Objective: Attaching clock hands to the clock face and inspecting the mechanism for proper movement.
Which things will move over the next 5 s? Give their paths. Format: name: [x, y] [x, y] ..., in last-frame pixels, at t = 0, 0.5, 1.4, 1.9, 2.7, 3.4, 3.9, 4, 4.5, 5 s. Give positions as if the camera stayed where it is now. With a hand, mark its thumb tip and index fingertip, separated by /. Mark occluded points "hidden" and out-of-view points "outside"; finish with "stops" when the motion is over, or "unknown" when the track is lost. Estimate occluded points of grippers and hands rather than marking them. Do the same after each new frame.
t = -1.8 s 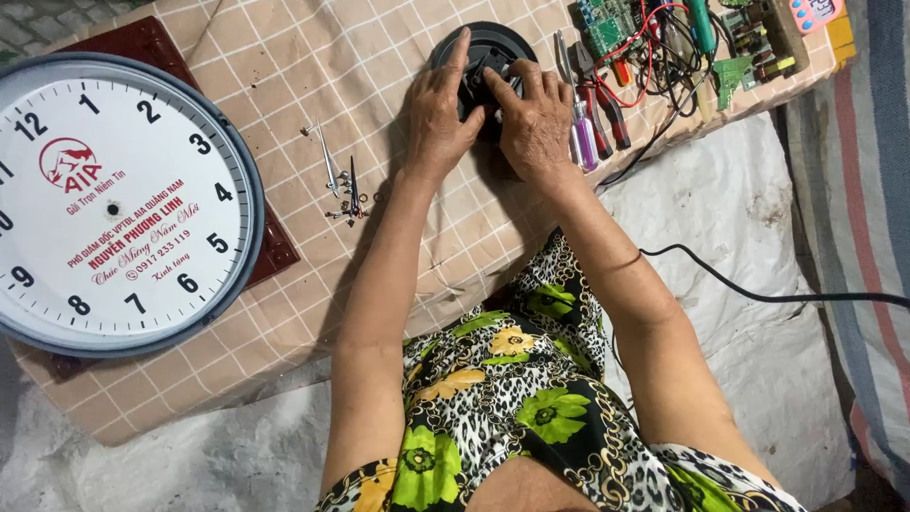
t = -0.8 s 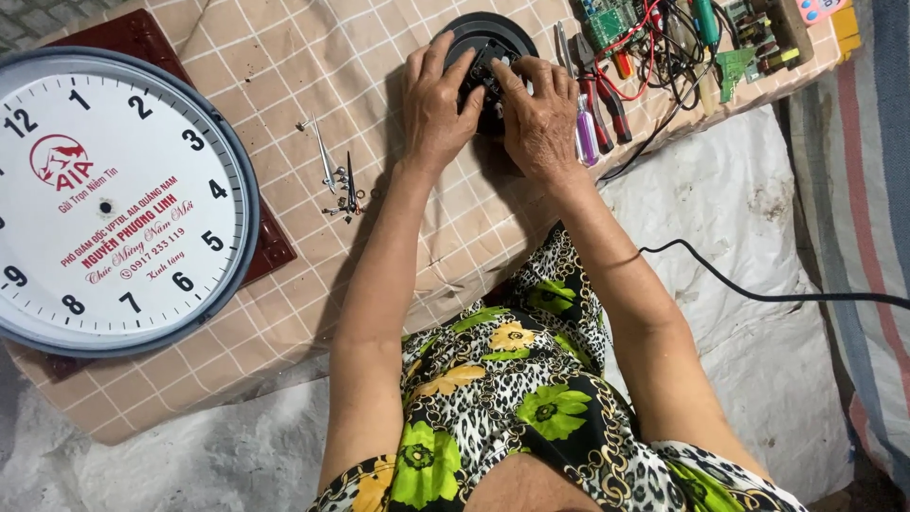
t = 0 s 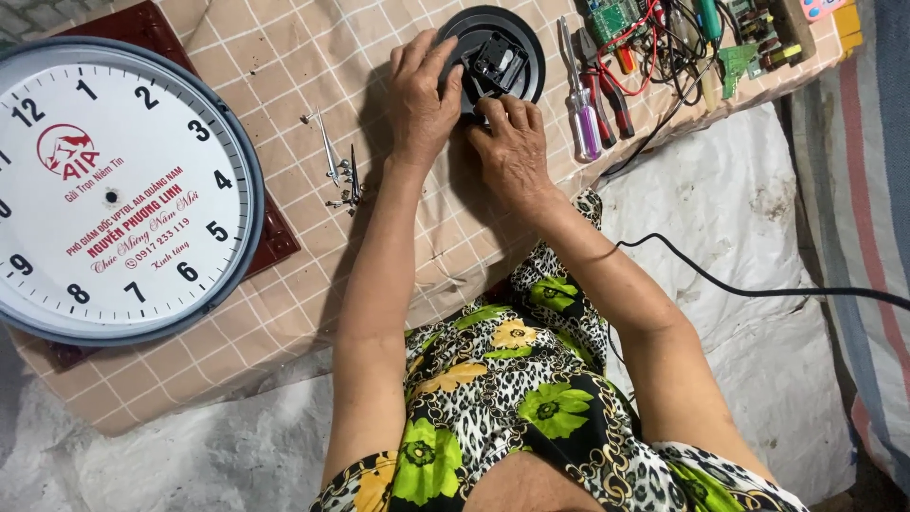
small black clock movement: [496, 61] [496, 61] [482, 70] [485, 72] [481, 64] [486, 65] [489, 69] [490, 69] [475, 88] [453, 160]
translucent plastic movement cover: hidden [499, 155] [499, 155] [499, 155] [499, 155] [499, 155] [501, 155] [505, 156] [548, 142] [543, 149]
small shiny gear plate: [507, 105] [516, 83] [485, 55] [489, 63] hidden hidden hidden hidden hidden hidden
left hand: [457, 70]/[453, 40] [491, 97]/[470, 53] [488, 99]/[473, 60] [493, 99]/[475, 51] [487, 97]/[474, 44] [503, 99]/[469, 50] [497, 98]/[469, 54] [498, 97]/[469, 55] [490, 108]/[468, 64] [454, 189]/[432, 143]
right hand: [470, 133]/[472, 131] [525, 85]/[520, 71] [501, 76]/[499, 66] [512, 64]/[508, 41] [502, 64]/[492, 42] [520, 121]/[526, 93] [499, 171]/[509, 139] [502, 171]/[513, 138] [533, 158]/[549, 125] [527, 161]/[544, 128]

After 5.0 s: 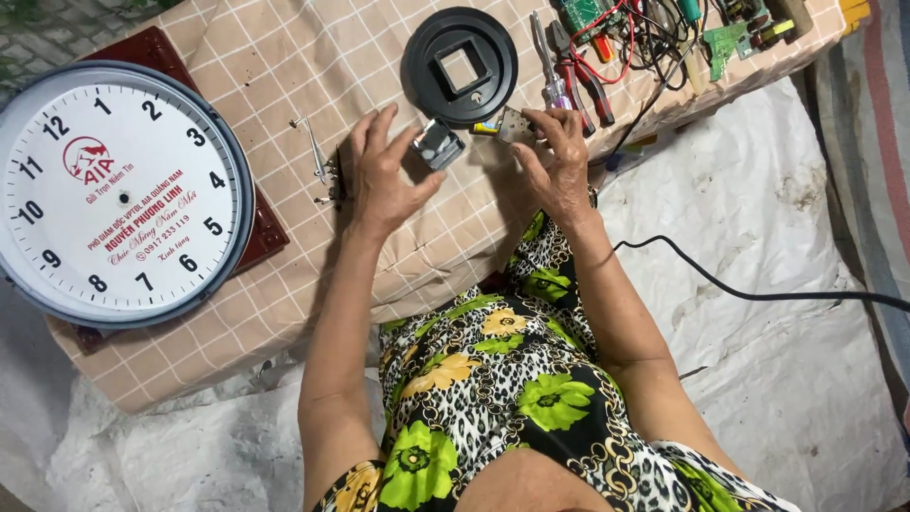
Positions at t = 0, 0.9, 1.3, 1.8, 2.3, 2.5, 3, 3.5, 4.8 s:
small black clock movement: [438, 145] [455, 133] [464, 67] [468, 63] [466, 62] [467, 60] [468, 56] [467, 62] [467, 65]
translucent plastic movement cover: [518, 127] [507, 122] [528, 82] [515, 63] [472, 50] [473, 48] [467, 50] [468, 51] [462, 60]
left hand: [443, 174]/[418, 130] [462, 163]/[441, 121] [470, 92]/[453, 49] [467, 73]/[446, 38] [443, 54]/[446, 36] [436, 52]/[443, 24] [453, 63]/[451, 39] [436, 59]/[444, 38] [444, 60]/[451, 44]
right hand: [508, 140]/[522, 107] [502, 137]/[515, 105] [516, 100]/[537, 66] [513, 86]/[526, 51] [482, 71]/[485, 31] [483, 69]/[487, 22] [471, 70]/[480, 16] [482, 70]/[483, 18] [481, 73]/[470, 45]

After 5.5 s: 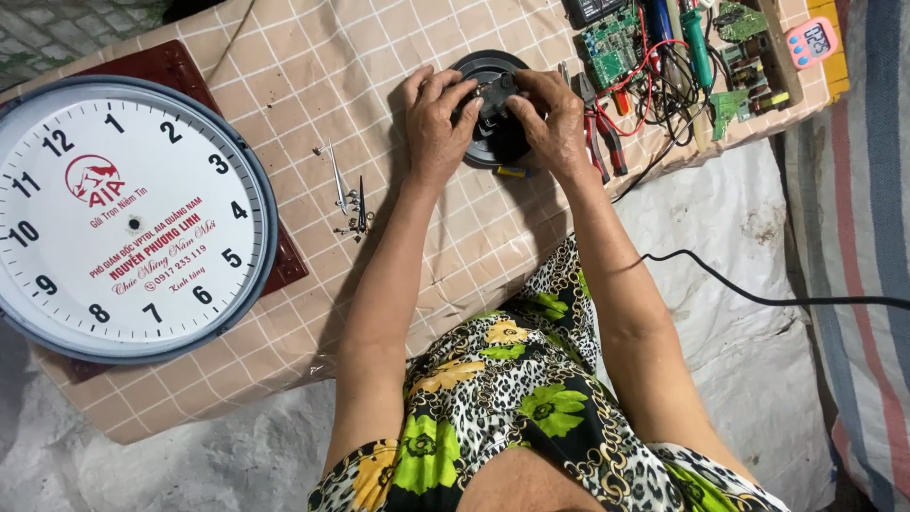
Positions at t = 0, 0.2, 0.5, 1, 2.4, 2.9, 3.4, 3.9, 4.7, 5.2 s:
small black clock movement: [492, 104] [493, 103] [493, 103] [491, 103] [493, 98] [486, 96] [484, 98] [483, 103] [475, 108] [468, 108]
translucent plastic movement cover: [495, 97] [496, 96] [495, 96] [493, 98] [493, 101] [485, 97] [484, 98] [483, 102] [475, 108] [468, 108]
left hand: [479, 101]/[475, 84] [479, 102]/[475, 84] [480, 101]/[481, 85] [499, 126]/[481, 79] [493, 123]/[486, 70] [489, 125]/[474, 54] [465, 92]/[467, 65] [472, 96]/[473, 73] [456, 92]/[462, 69] [451, 87]/[463, 71]
right hand: [510, 100]/[515, 75] [514, 97]/[518, 83] [513, 96]/[516, 87] [514, 95]/[512, 88] [512, 95]/[510, 78] [503, 96]/[502, 66] [501, 95]/[500, 71] [498, 101]/[501, 75] [491, 122]/[494, 82] [490, 124]/[500, 85]

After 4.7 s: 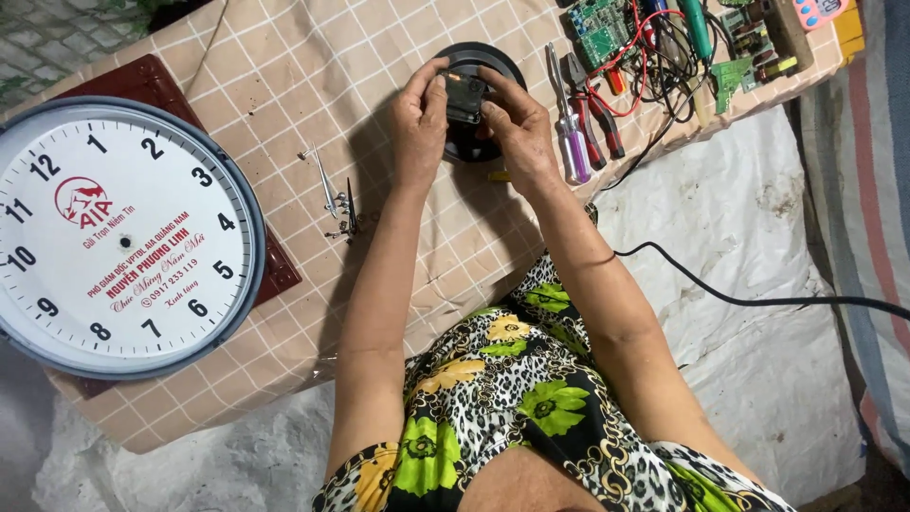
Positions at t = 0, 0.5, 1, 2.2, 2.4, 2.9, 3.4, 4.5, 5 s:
small black clock movement: [464, 100] [456, 100] [452, 105] [450, 108] [450, 109] [450, 112] [451, 106] [472, 93] [475, 102]
translucent plastic movement cover: [464, 100] [456, 100] [452, 105] [448, 107] [449, 109] [450, 112] hidden hidden hidden
left hand: [442, 83]/[447, 59] [435, 79]/[448, 61] [431, 79]/[449, 67] [430, 78]/[451, 76] [431, 81]/[450, 74] [442, 83]/[448, 73] [446, 84]/[446, 64] [464, 107]/[460, 74] [467, 120]/[460, 89]
right hand: [481, 113]/[482, 70] [480, 115]/[489, 72] [472, 121]/[478, 89] [466, 125]/[472, 100] [464, 126]/[472, 103] [460, 126]/[468, 106] [459, 124]/[467, 98] [485, 119]/[492, 84] [492, 117]/[498, 83]

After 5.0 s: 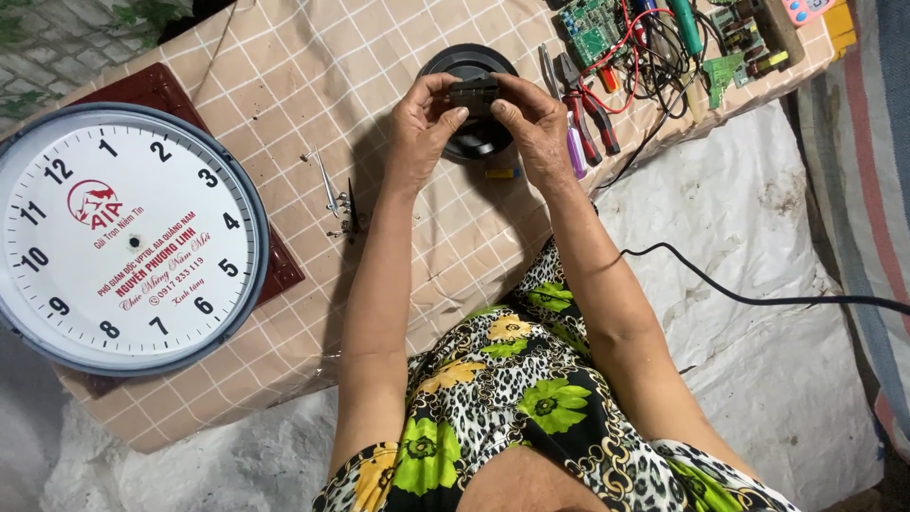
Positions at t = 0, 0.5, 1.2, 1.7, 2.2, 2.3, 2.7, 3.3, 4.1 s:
small black clock movement: [473, 97] [473, 89] [478, 98] [494, 104] [501, 112] [501, 113] [497, 108] [499, 111] [490, 99]
translucent plastic movement cover: hidden hidden [477, 94] [494, 99] [502, 107] [502, 107] hidden hidden hidden
left hand: [466, 115]/[459, 85] [459, 104]/[451, 62] [455, 96]/[462, 76] [472, 100]/[475, 80] [485, 115]/[494, 81] [485, 117]/[492, 85] [479, 110]/[482, 84] [491, 127]/[490, 97] [475, 127]/[476, 61]
right hand: [490, 110]/[496, 78] [488, 111]/[496, 75] [505, 100]/[497, 77] [517, 102]/[507, 82] [526, 104]/[509, 97] [526, 103]/[514, 97] [497, 132]/[504, 93] [506, 124]/[508, 98] [499, 139]/[520, 80]

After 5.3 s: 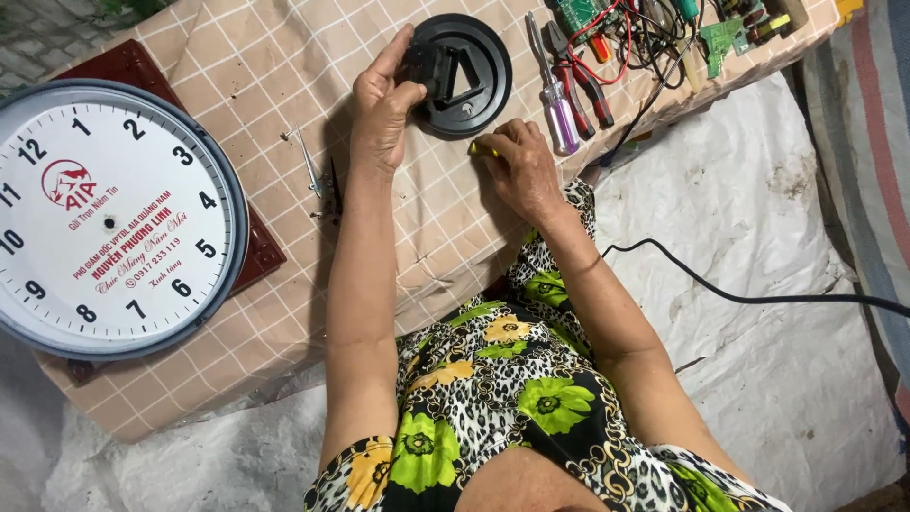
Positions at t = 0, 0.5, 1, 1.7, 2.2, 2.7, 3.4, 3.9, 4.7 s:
round black plastic holder with square opening: [454, 75] [454, 75] [454, 75] [457, 77] [429, 43] [423, 39] [418, 38] [452, 45] [452, 53]
small black clock movement: [428, 71] [442, 74] [467, 77] [503, 87] [520, 77] [517, 77] [513, 80] [483, 43] [467, 58]
left hand: [419, 95]/[411, 29] [434, 97]/[425, 31] [459, 98]/[448, 39] [477, 149]/[454, 74] [457, 105]/[440, 67] [455, 97]/[435, 61] [367, 40]/[426, 54] [402, 50]/[446, 47] [409, 51]/[443, 65]
right hand: [483, 158]/[476, 144] [486, 124]/[491, 91] [465, 112]/[484, 50] [512, 110]/[521, 72] [527, 102]/[535, 63] [521, 105]/[537, 61] [512, 110]/[531, 65] [470, 78]/[512, 28] [464, 94]/[491, 36]

